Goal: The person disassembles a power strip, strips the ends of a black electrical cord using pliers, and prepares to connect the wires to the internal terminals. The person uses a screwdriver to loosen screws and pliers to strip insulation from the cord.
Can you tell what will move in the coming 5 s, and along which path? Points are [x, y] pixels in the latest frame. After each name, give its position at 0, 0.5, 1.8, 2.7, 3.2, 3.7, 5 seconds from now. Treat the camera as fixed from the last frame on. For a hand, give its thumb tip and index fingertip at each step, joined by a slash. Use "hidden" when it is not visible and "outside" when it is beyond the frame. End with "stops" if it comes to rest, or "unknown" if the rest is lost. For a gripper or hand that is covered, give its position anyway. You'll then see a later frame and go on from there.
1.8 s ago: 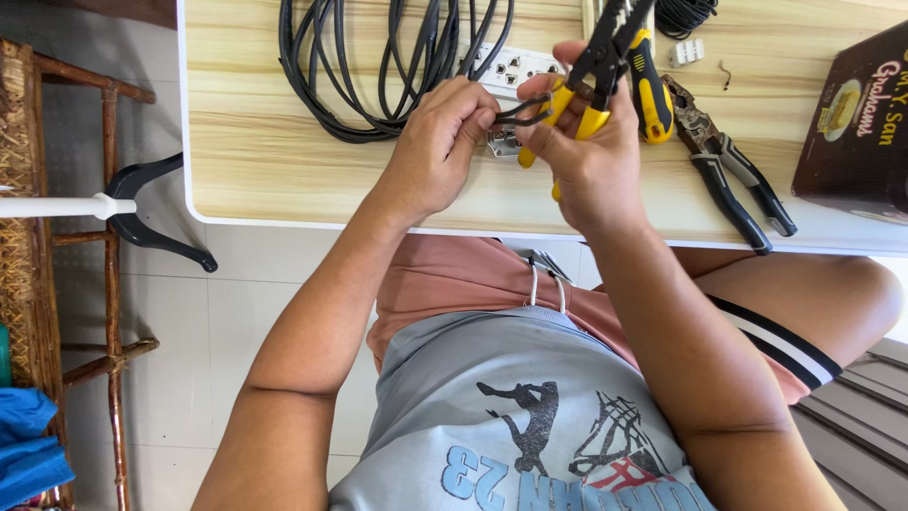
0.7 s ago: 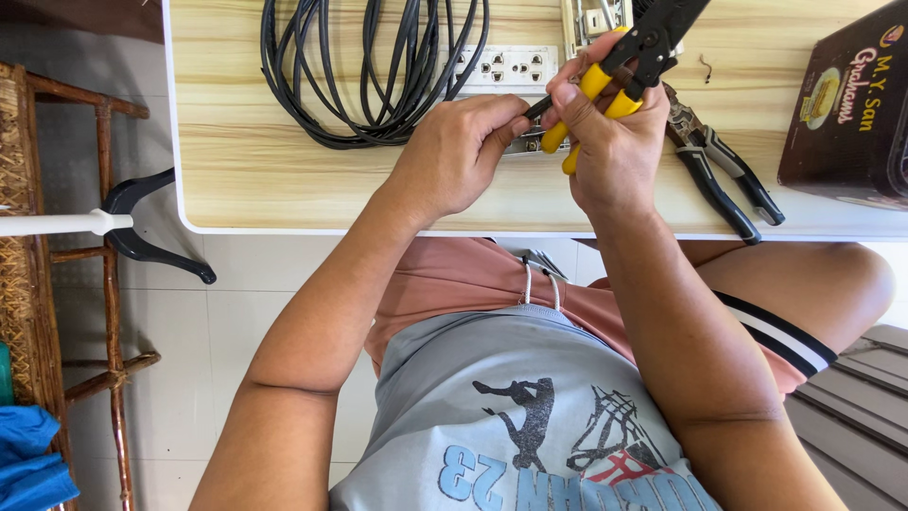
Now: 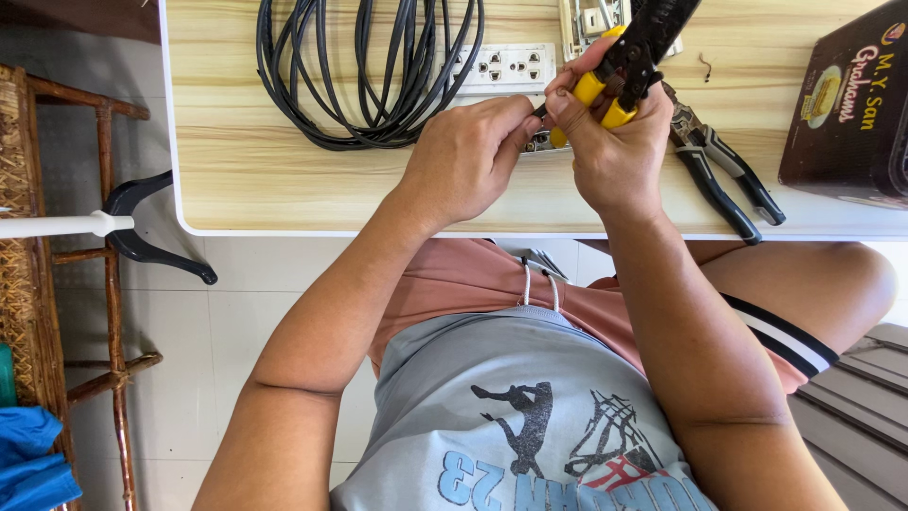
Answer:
yellow-handled wire stripper: [624, 71] [608, 161] [589, 153] [585, 170] [587, 172] [586, 174] [638, 189]
coiled black electrical cord: [365, 85] [366, 85] [366, 81] [367, 80] [366, 82] [366, 82] [356, 67]
left hand: [538, 121]/[516, 137] [530, 107]/[525, 123] [548, 127]/[548, 134] [553, 150]/[552, 152] [554, 154]/[558, 154] [554, 159]/[552, 161] [506, 176]/[487, 133]
right hand: [551, 93]/[573, 67] [593, 193]/[592, 155] [559, 179]/[567, 155] [552, 194]/[555, 175] [554, 199]/[555, 172] [551, 195]/[564, 190] [570, 226]/[606, 162]

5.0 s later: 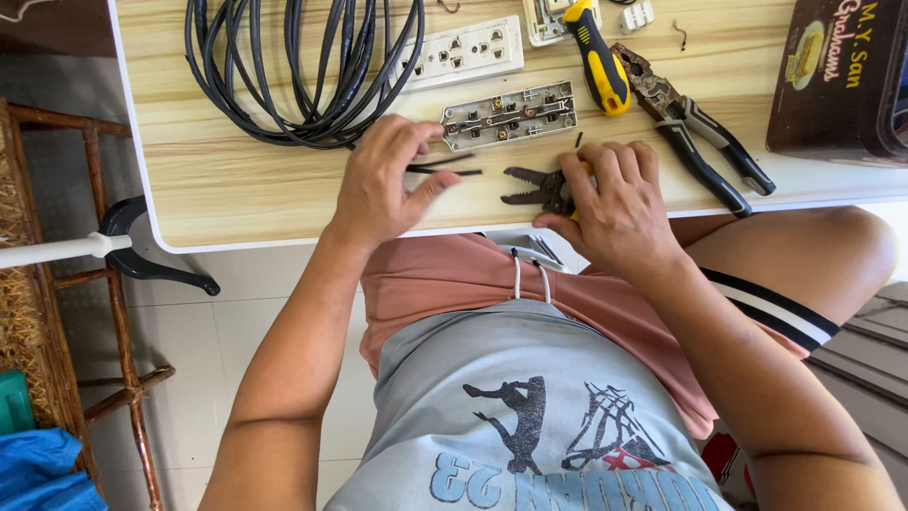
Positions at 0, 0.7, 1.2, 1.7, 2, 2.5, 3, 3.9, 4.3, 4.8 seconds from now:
yellow-handled wire stripper: [562, 192] [522, 167] [522, 167] [522, 167] [522, 167] [522, 167] [522, 167] [522, 167] [524, 182] [423, 91]
left hand: [462, 179]/[441, 136] [454, 298]/[443, 290] [403, 266]/[410, 256] [423, 270]/[403, 266] [434, 278]/[416, 253] [411, 284]/[398, 283] [432, 277]/[433, 270] [412, 86]/[421, 98] [409, 93]/[420, 96] [414, 89]/[431, 102]
right hand: [537, 222]/[567, 154] [532, 125]/[536, 121] [494, 18]/[490, 19] outside [683, 1]/outside [530, 147]/[522, 137] [471, 181]/[470, 170] [562, 227]/[587, 182] [579, 230]/[599, 176] [547, 143]/[492, 135]

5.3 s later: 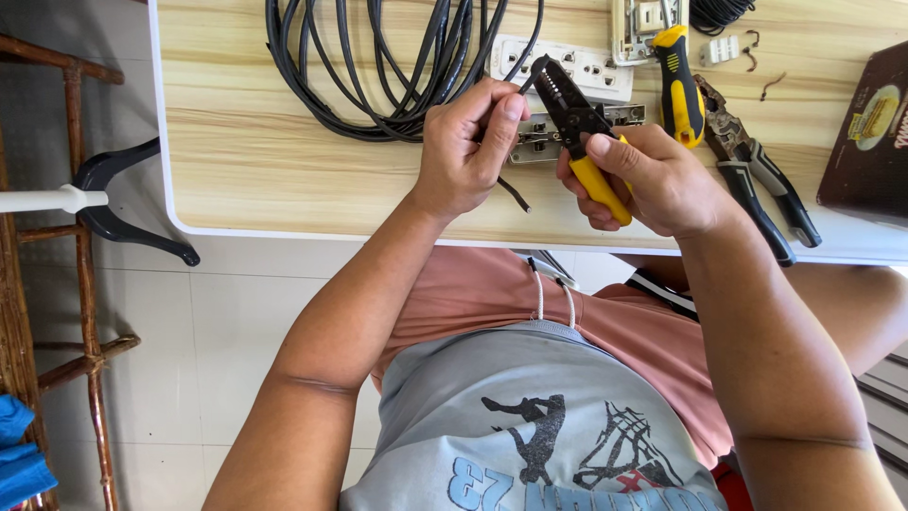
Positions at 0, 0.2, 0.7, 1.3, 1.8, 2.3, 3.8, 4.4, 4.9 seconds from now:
yellow-handled wire stripper: [582, 131] [574, 130] [579, 137] [578, 149] [588, 135] [577, 155] [595, 123] [596, 111] [595, 119]
left hand: [518, 100]/[526, 119] [521, 101]/[528, 121] [526, 111]/[537, 108] [519, 115]/[532, 105] [527, 113]/[521, 138] [537, 123]/[531, 139] [530, 96]/[539, 98] stops
right hand: [597, 136]/[566, 174] [596, 133]/[562, 178] [570, 163]/[568, 171] [556, 176]/[585, 137] [585, 173]/[549, 161] [561, 177]/[555, 177] [574, 140]/[586, 130] [577, 126]/[598, 134] [576, 138]/[590, 144]

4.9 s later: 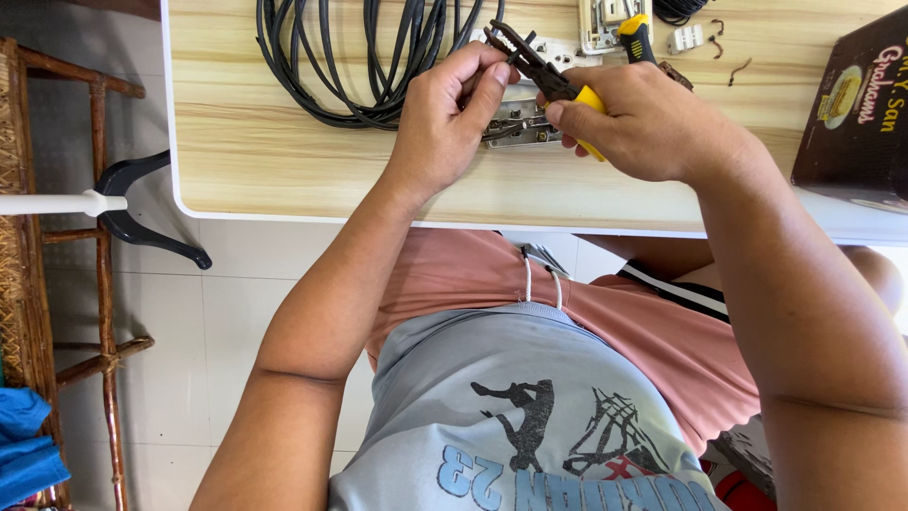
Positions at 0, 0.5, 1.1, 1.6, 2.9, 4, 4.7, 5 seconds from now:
yellow-handled wire stripper: [556, 85] [542, 123] [538, 130] [538, 132] [537, 140] [549, 142] stops
left hand: [505, 70]/[515, 73] [508, 92]/[506, 103] [504, 116]/[496, 114] [503, 109]/[495, 114] [507, 113]/[494, 122] [514, 123]/[499, 129] stops
right hand: [550, 113]/[567, 121] [534, 145]/[546, 123] [535, 156]/[535, 145] [533, 158]/[535, 143] [528, 164]/[536, 160] [544, 174]/[556, 163] [535, 169]/[553, 170] [534, 167]/[551, 162]

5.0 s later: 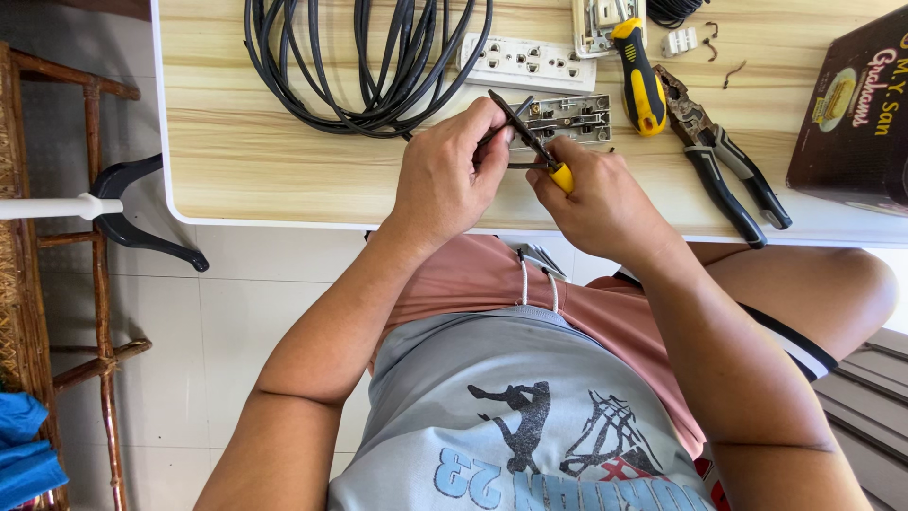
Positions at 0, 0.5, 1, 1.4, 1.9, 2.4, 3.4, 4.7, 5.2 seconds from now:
left hand: [509, 129]/[495, 135] [503, 120]/[497, 115] [501, 114]/[495, 124] [505, 115]/[495, 127] [503, 120]/[491, 128] [503, 114]/[496, 120] [520, 128]/[495, 133] stops
right hand: [531, 175]/[547, 169] [533, 165]/[550, 139] [518, 175]/[520, 149] [520, 176]/[518, 153] [527, 179]/[528, 165] [525, 163]/[538, 139] [526, 173]/[529, 146] [515, 193]/[499, 182] [519, 193]/[501, 168]

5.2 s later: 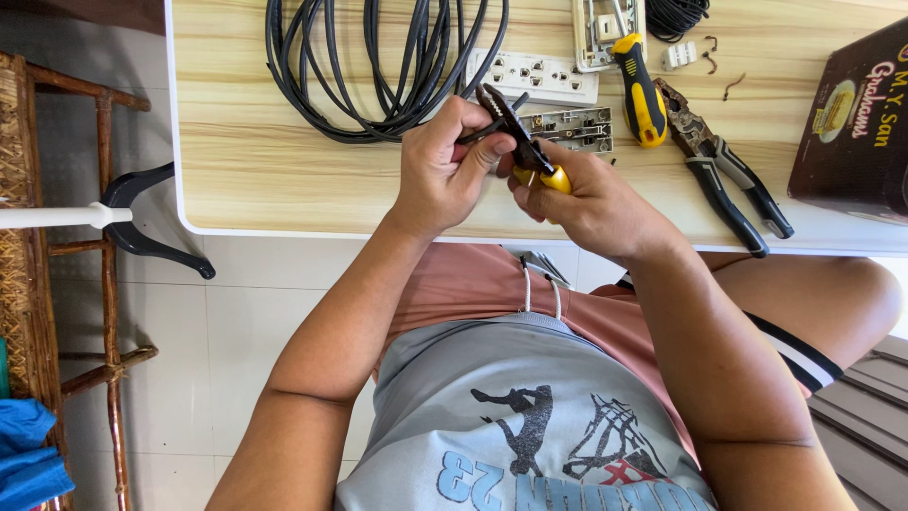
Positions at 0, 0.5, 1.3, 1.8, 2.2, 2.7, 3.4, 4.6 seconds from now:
left hand: [511, 136]/[490, 137] [497, 128]/[494, 129] [497, 128]/[494, 129] [494, 124]/[494, 125] [495, 124]/[491, 128] [499, 127]/[493, 132] [500, 121]/[494, 128] [507, 126]/[496, 132]
right hand: [520, 193]/[502, 169] [520, 184]/[517, 152] [529, 195]/[513, 165] [524, 193]/[516, 156] [525, 190]/[514, 154] [526, 190]/[519, 167] [530, 183]/[524, 162] [536, 182]/[533, 164]

